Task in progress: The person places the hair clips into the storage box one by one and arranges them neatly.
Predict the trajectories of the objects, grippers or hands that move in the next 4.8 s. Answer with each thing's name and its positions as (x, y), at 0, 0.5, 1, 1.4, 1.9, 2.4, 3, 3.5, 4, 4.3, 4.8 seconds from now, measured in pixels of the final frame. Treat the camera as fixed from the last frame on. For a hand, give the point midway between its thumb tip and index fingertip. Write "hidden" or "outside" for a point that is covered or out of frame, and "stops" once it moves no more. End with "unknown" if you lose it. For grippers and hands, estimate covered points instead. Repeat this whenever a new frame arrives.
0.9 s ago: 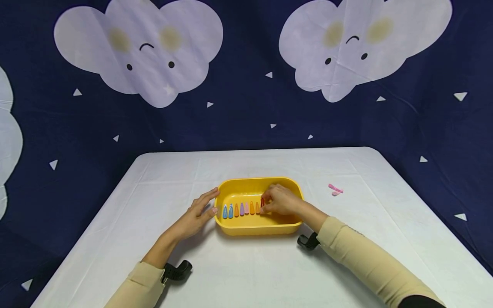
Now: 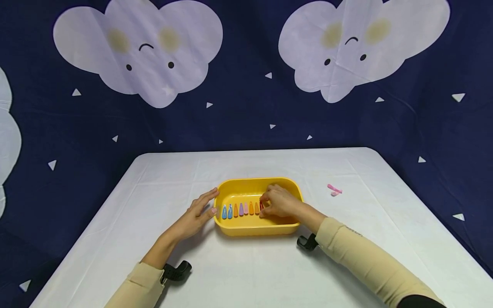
right hand: (260, 210) (261, 202) (267, 187) (284, 177) (307, 173) (323, 176) (333, 181) (336, 189) (337, 191) stops

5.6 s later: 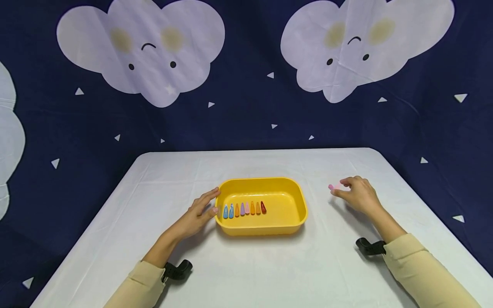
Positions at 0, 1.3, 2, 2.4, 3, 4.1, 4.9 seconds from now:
pale pink hair clip: (337, 187) (285, 187) (269, 196) (269, 202) (269, 205) hidden (270, 207)
right hand: (337, 187) (286, 187) (269, 196) (268, 202) (269, 208) (268, 202) (288, 178)

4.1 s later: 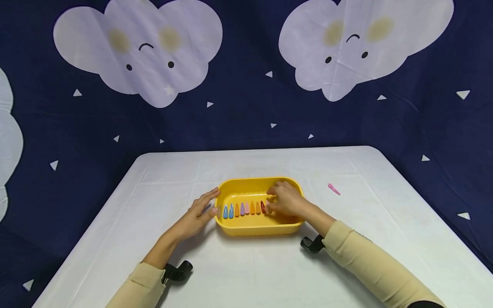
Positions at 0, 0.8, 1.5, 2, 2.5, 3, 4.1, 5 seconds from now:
bright pink hair clip: (334, 189) hidden hidden hidden (334, 188) (339, 190) (339, 188) (315, 178)
right hand: (267, 202) (287, 177) (315, 177) (325, 186) (333, 191) (340, 188) (340, 188) (316, 178)

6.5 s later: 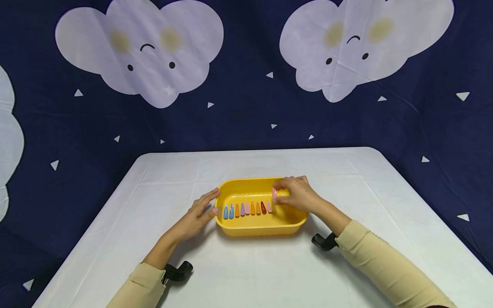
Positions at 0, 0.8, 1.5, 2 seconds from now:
bright pink hair clip: (274, 195) (275, 202) (276, 207) hidden
right hand: (274, 195) (275, 202) (276, 207) unknown

